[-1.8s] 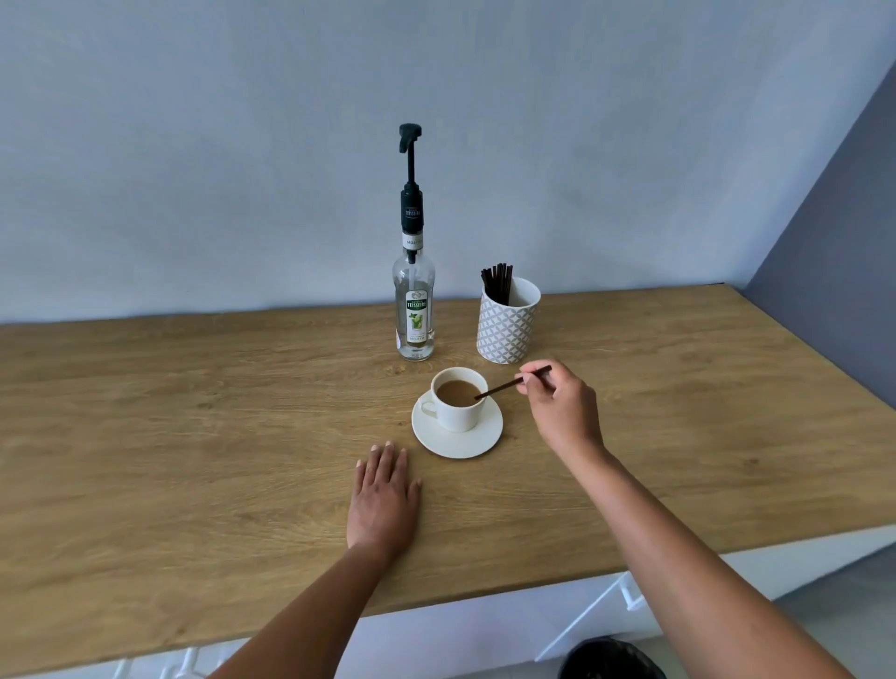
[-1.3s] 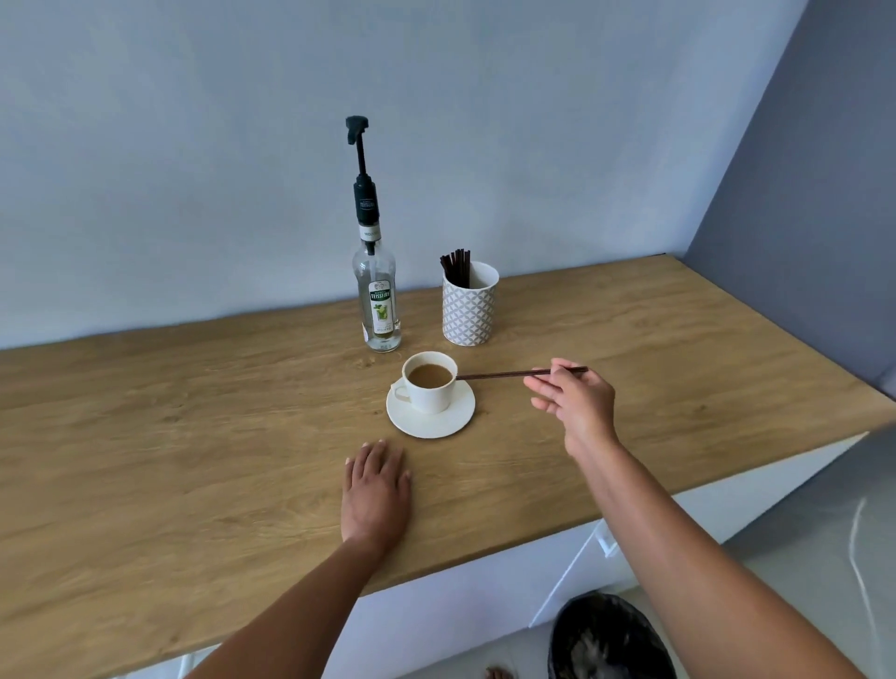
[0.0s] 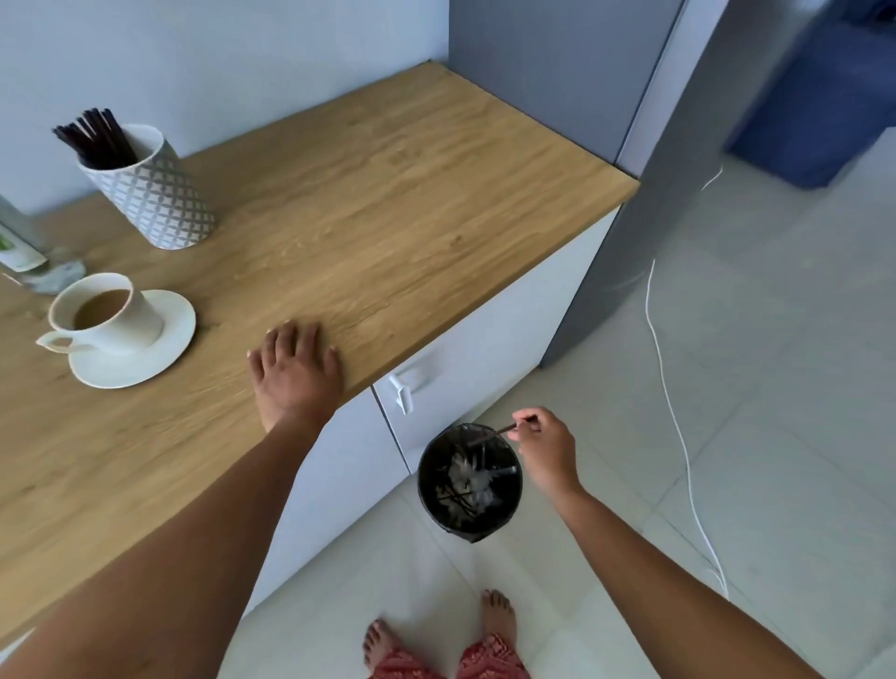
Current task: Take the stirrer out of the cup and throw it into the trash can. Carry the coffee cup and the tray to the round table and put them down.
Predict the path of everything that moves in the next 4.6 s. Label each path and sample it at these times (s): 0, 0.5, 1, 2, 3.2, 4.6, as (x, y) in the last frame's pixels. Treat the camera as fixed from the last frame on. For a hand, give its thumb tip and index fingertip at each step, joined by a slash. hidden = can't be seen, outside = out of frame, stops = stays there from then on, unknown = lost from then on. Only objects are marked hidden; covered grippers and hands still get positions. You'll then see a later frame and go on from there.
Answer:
left hand: (328, 348)/(311, 327) (330, 347)/(312, 327) (316, 362)/(316, 344) (63, 359)/(33, 346) (83, 352)/(82, 348) (77, 376)/(66, 367)
right hand: (522, 424)/(513, 419) (511, 437)/(499, 431) (436, 365)/(421, 360) (169, 308)/(169, 283) (149, 336)/(145, 293) (147, 311)/(135, 306)

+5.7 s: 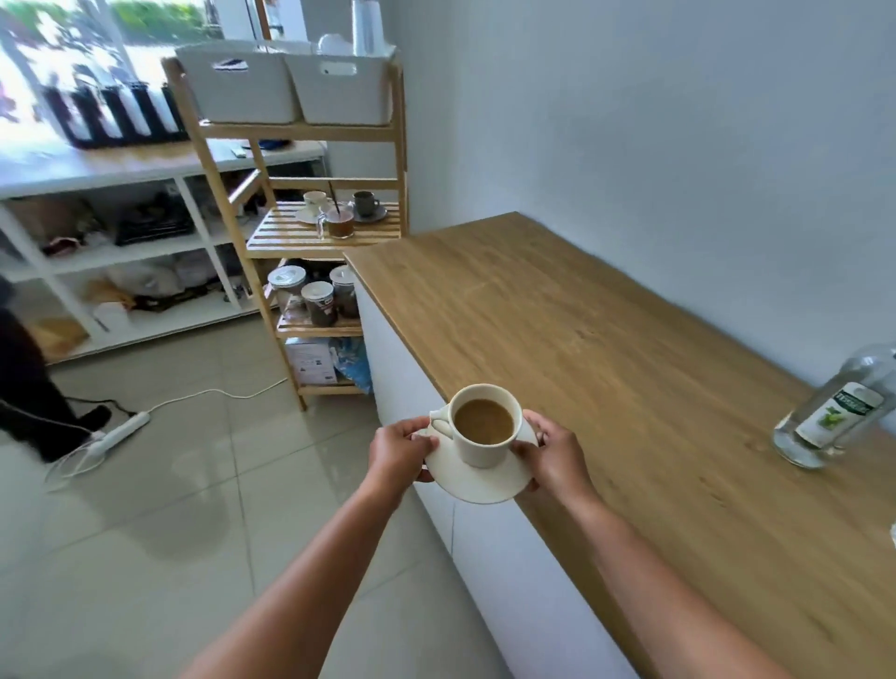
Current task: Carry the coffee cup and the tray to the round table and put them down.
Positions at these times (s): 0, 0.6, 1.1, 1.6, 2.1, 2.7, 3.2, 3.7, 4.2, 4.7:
white coffee cup: (484, 426) (177, 490) outside outside outside outside outside outside outside outside
white round saucer: (480, 459) (186, 528) outside outside outside outside outside outside outside outside
left hand: (433, 441)/(435, 423) (100, 539)/(113, 505) outside outside outside outside outside outside outside outside
right hand: (515, 442)/(512, 414) (212, 500)/(222, 458) outside outside outside outside outside outside outside outside

